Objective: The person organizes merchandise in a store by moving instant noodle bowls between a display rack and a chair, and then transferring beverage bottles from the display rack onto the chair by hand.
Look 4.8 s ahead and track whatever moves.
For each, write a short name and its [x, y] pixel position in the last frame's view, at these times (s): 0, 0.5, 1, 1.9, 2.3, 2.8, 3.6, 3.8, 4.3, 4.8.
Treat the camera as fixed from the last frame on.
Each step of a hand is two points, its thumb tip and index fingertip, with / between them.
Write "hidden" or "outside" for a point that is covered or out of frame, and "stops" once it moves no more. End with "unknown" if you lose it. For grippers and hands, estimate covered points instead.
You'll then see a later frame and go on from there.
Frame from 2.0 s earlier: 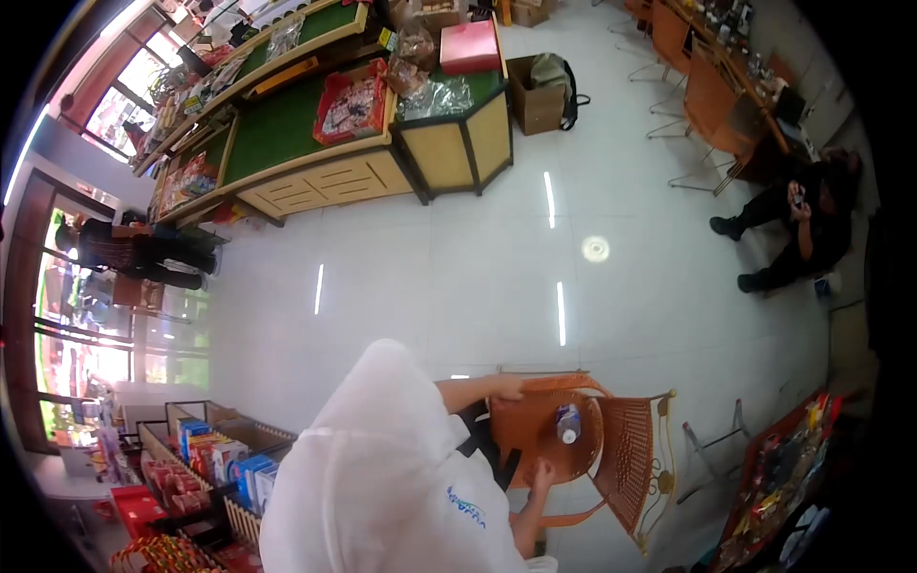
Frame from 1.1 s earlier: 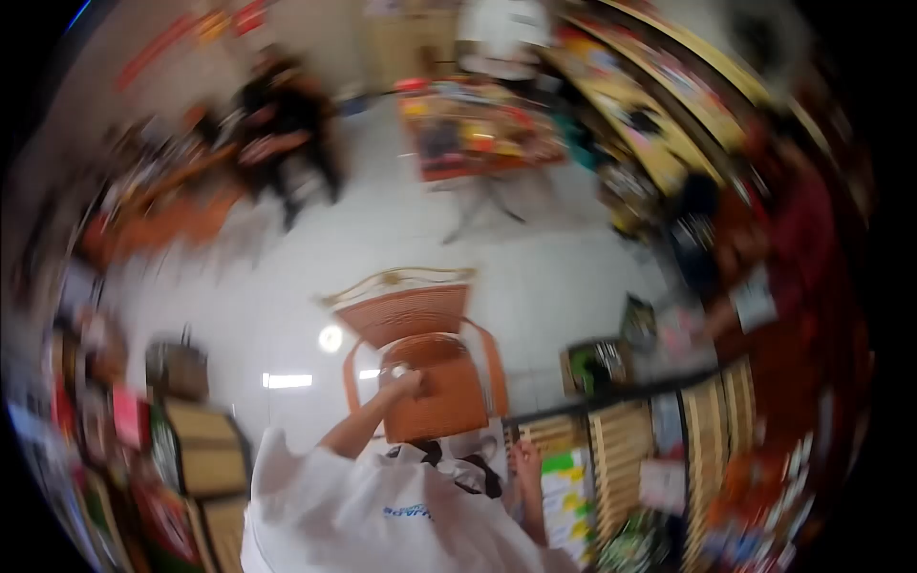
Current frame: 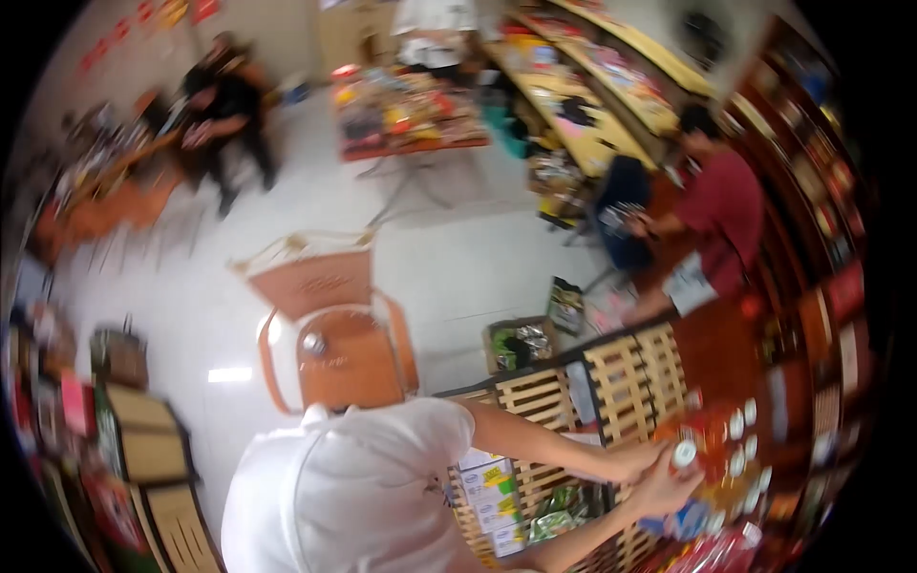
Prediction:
orange drink bottle with white cap: [678, 450] [399, 340] [332, 357] [337, 337] stops
clear bottle with blue label: [679, 521] [679, 521] [679, 521] [679, 521] [679, 521] [679, 521] [625, 494] [515, 423] [354, 360] [361, 345]
left hand: [647, 482]/[677, 445] [394, 359]/[386, 315] [332, 361]/[329, 354] [328, 345]/[331, 338] [336, 369]/[341, 372] [472, 453]/[473, 451] [578, 509]/[615, 460] [467, 437]/[485, 377] [332, 364]/[325, 325] [356, 346]/[358, 346]
right hand: [677, 447]/[689, 462] [392, 339]/[413, 327] [316, 348]/[330, 344] [322, 342]/[337, 331] [349, 378]/[358, 371] [588, 480]/[599, 477] [628, 473]/[651, 490] [493, 411]/[528, 417] [338, 331]/[358, 336] [339, 331]/[351, 324]

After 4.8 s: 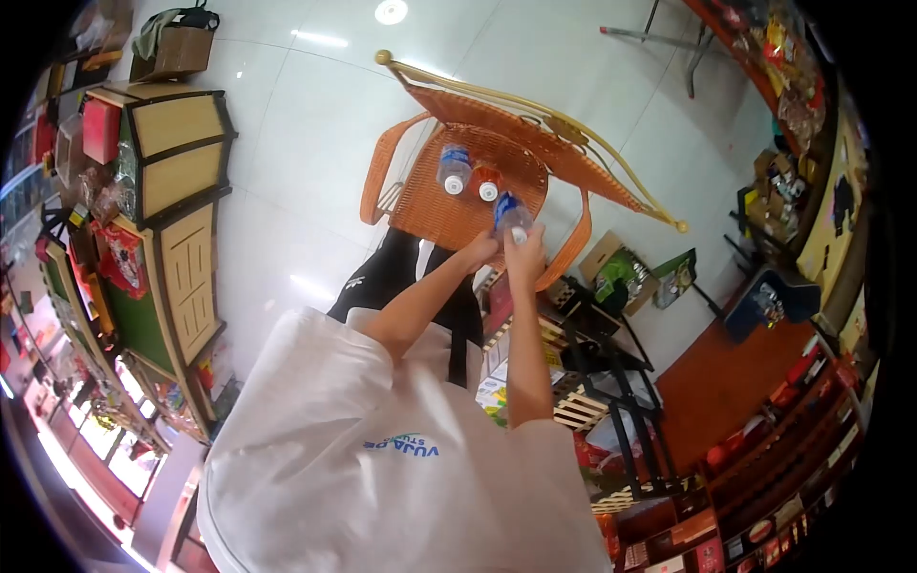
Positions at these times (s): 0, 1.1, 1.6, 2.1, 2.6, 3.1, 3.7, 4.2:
clear bottle with blue label: [513, 219] [517, 190] stops
orange drink bottle with white cap: [596, 540] [596, 540] [596, 540] [596, 543] [588, 527] [488, 377] [429, 248] [459, 212]
left hand: [511, 241]/[511, 229] [455, 251]/[463, 233] [444, 304]/[448, 296] [573, 554]/[593, 555] [564, 558]/[589, 565] [458, 448]/[487, 421] [419, 275]/[417, 229] [448, 226]/[430, 207]
right hand: [509, 231]/[530, 233] [505, 342]/[508, 337] [486, 470]/[488, 467] outside [572, 568]/outside [470, 434]/[490, 441] [423, 252]/[436, 260] [449, 214]/[464, 217]

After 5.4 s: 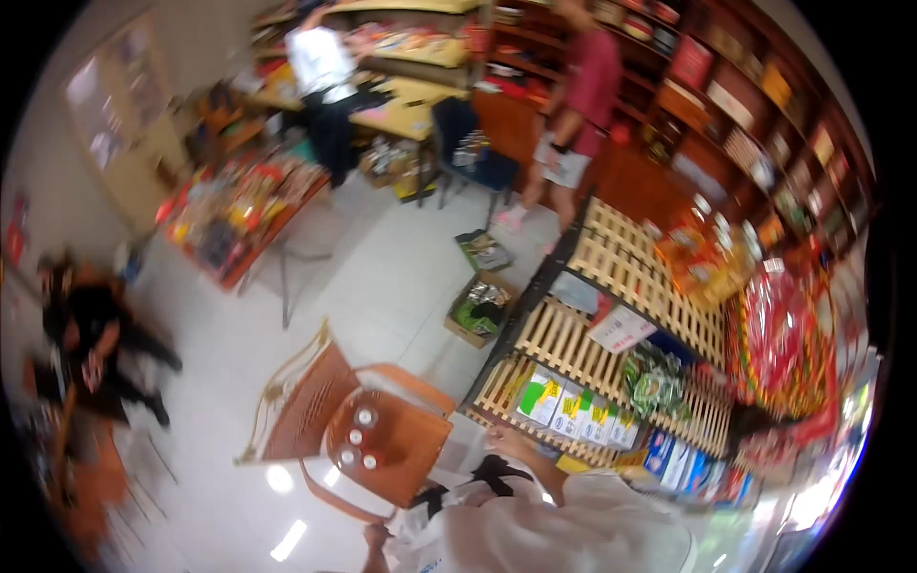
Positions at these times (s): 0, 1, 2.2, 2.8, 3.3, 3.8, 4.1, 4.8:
orange drink bottle with white cap: hidden [699, 268] [457, 493] [412, 447] [386, 438] [378, 442] stops
left hand: [389, 524]/[386, 528] [709, 289]/[707, 253] [461, 519]/[431, 494] [411, 454]/[395, 455] [393, 439]/[383, 440] [385, 442]/[376, 440] [391, 451]/[388, 448] [410, 499]/[412, 500]
right hand: [489, 439]/[489, 435] [721, 252]/[731, 243] [451, 492]/[452, 495] [400, 442]/[403, 447] [373, 443]/[375, 428] [371, 440]/[373, 431] [407, 432]/[405, 427] [490, 459]/[485, 462]

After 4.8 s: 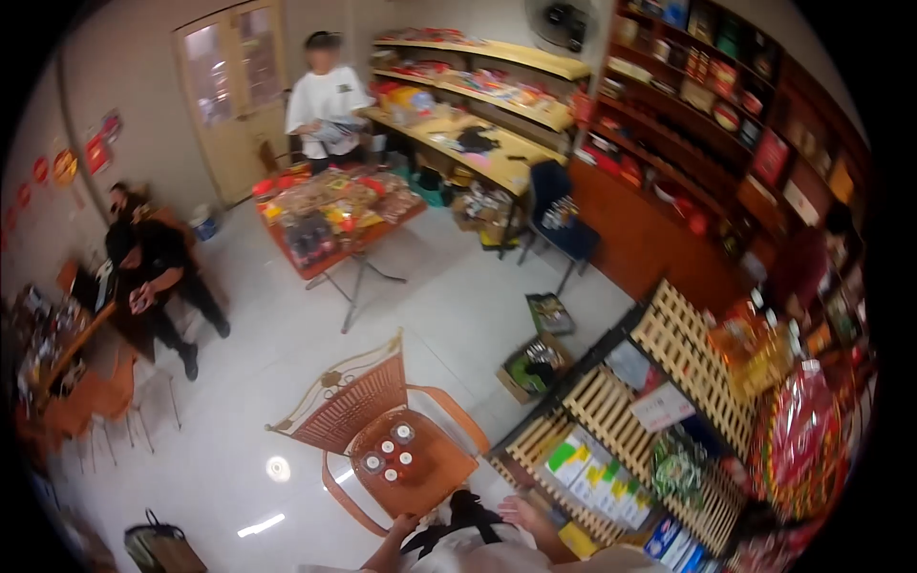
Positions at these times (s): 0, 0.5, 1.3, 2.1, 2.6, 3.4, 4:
yellow tea bottle with white cap: [762, 364] [762, 364] [758, 374] [621, 482] [493, 543] [462, 465] [431, 446]
left hand: [418, 518]/[418, 520] [483, 499]/[481, 499] [755, 404]/[754, 385] [631, 470]/[643, 462] [469, 543]/[481, 535] [445, 451]/[448, 451] [421, 440]/[416, 442]
right hand: [510, 500]/[504, 502] [616, 476]/[609, 476] [778, 361]/[796, 359] [650, 519]/[666, 485] [509, 549]/[500, 550] [448, 456]/[447, 461] [419, 434]/[422, 443]

